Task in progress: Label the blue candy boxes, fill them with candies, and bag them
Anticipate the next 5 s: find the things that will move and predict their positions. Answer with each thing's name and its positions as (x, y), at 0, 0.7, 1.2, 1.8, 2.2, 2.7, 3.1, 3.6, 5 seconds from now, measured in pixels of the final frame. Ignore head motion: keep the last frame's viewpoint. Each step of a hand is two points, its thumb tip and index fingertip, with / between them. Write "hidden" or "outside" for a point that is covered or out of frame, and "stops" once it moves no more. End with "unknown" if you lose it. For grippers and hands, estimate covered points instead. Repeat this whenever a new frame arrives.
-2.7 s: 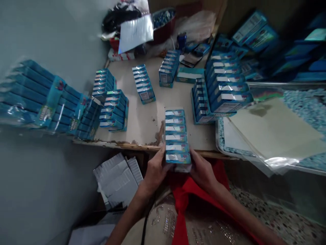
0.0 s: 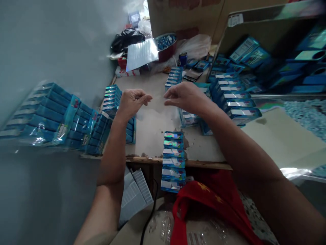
pack of blue candy boxes: (173, 161) (176, 168) (174, 168) (174, 168) (174, 168) (172, 167) (172, 167) (175, 165) (170, 167)
clear plastic bag: (158, 109) (156, 124) (155, 131) (158, 133) (164, 130) (163, 140) (165, 144) (165, 143) (167, 140)
left hand: (151, 93)/(147, 100) (184, 167)/(170, 146) (157, 139)/(156, 138) (157, 136)/(157, 138) (159, 141)/(160, 144) (155, 153)/(157, 153) (153, 160)/(156, 160) (160, 166)/(162, 161) (156, 170)/(156, 166)

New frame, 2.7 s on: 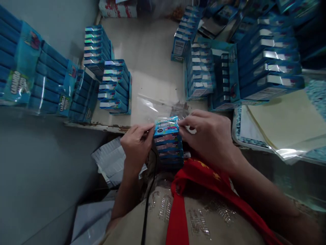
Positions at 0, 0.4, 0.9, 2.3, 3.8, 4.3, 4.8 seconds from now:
clear plastic bag: (163, 111) (166, 115) (166, 114) (167, 112) (171, 93) (177, 102) (174, 104)
left hand: (153, 125)/(154, 126) (149, 134)/(153, 133) (157, 140)/(161, 135) (150, 143)/(151, 140) unknown
right hand: (179, 122)/(179, 128) (185, 134)/(178, 135) (192, 141)/(185, 141) (164, 102)/(163, 97) (183, 126)/(178, 122) (192, 130)/(189, 125) (188, 132)/(182, 131)

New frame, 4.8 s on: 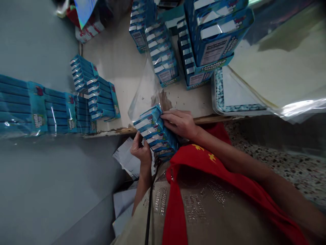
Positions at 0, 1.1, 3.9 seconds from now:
pack of blue candy boxes: (156, 133) (156, 136) (142, 116)
clear plastic bag: (146, 99) (141, 107) (136, 108)
left hand: (144, 137)/(139, 131) (142, 139)/(145, 140) (155, 137)/(126, 122)
right hand: (163, 121)/(159, 122) (166, 131)/(165, 132) (151, 139)/(152, 108)

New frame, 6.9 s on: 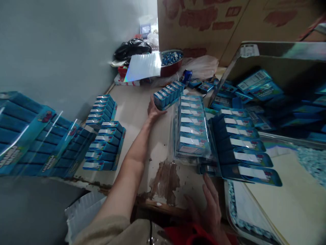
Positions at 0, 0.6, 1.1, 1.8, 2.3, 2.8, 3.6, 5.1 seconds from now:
pack of blue candy boxes: (169, 96) (141, 135) (145, 190) (151, 210) (154, 213) (154, 216) (148, 219) (171, 206)
clear plastic bag: hidden hidden (299, 207) (301, 220) (136, 134) (147, 151) (138, 178) (169, 199)
left hand: (165, 109)/(152, 95) (149, 159)/(122, 142) (142, 232)/(130, 204) outside/(140, 208) outside/(143, 213) (143, 165)/(142, 163) (120, 206)/(124, 204) outside
right hand: (188, 195)/(204, 188) (192, 190)/(189, 181) (263, 202)/(264, 198) (323, 220)/(290, 203) (141, 169)/(143, 166) (150, 165)/(153, 165) (151, 193)/(153, 195) unknown

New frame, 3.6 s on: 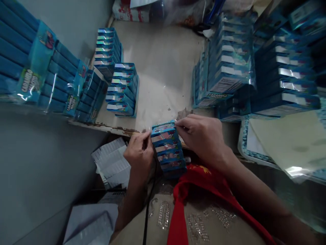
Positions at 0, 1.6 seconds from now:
pack of blue candy boxes: (168, 148) (180, 148)
clear plastic bag: (163, 112) (181, 139)
left hand: (148, 134)/(151, 133) (171, 172)/(172, 174)

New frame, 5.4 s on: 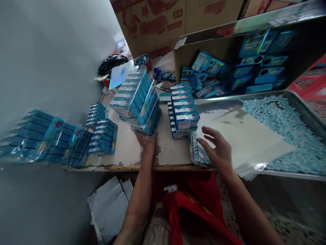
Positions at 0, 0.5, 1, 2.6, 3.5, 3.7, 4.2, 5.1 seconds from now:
bagged pack of blue candy boxes: (149, 125) (144, 116) (139, 109) stops
pack of blue candy boxes: (143, 111) (137, 104) (133, 98) stops
pack of blue candy boxes: (131, 93) (128, 86) (124, 80) stops
pack of blue candy boxes: (184, 107) (184, 107) (184, 107) (132, 156) (149, 177) (149, 177) (149, 177) (143, 177)
clear plastic bag: (143, 111) (137, 104) (133, 98) stops
clear plastic bag: (132, 91) (128, 85) (124, 79) stops
clear plastic bag: hidden hidden (235, 137) (197, 98) (150, 130) (143, 133) (143, 133) (134, 139)
right hand: (199, 139)/(203, 130) (205, 145)/(206, 140) (221, 159)/(223, 156) (183, 128)/(193, 136) (151, 142)/(152, 140) (147, 144)/(147, 142) (145, 146)/(149, 146) unknown

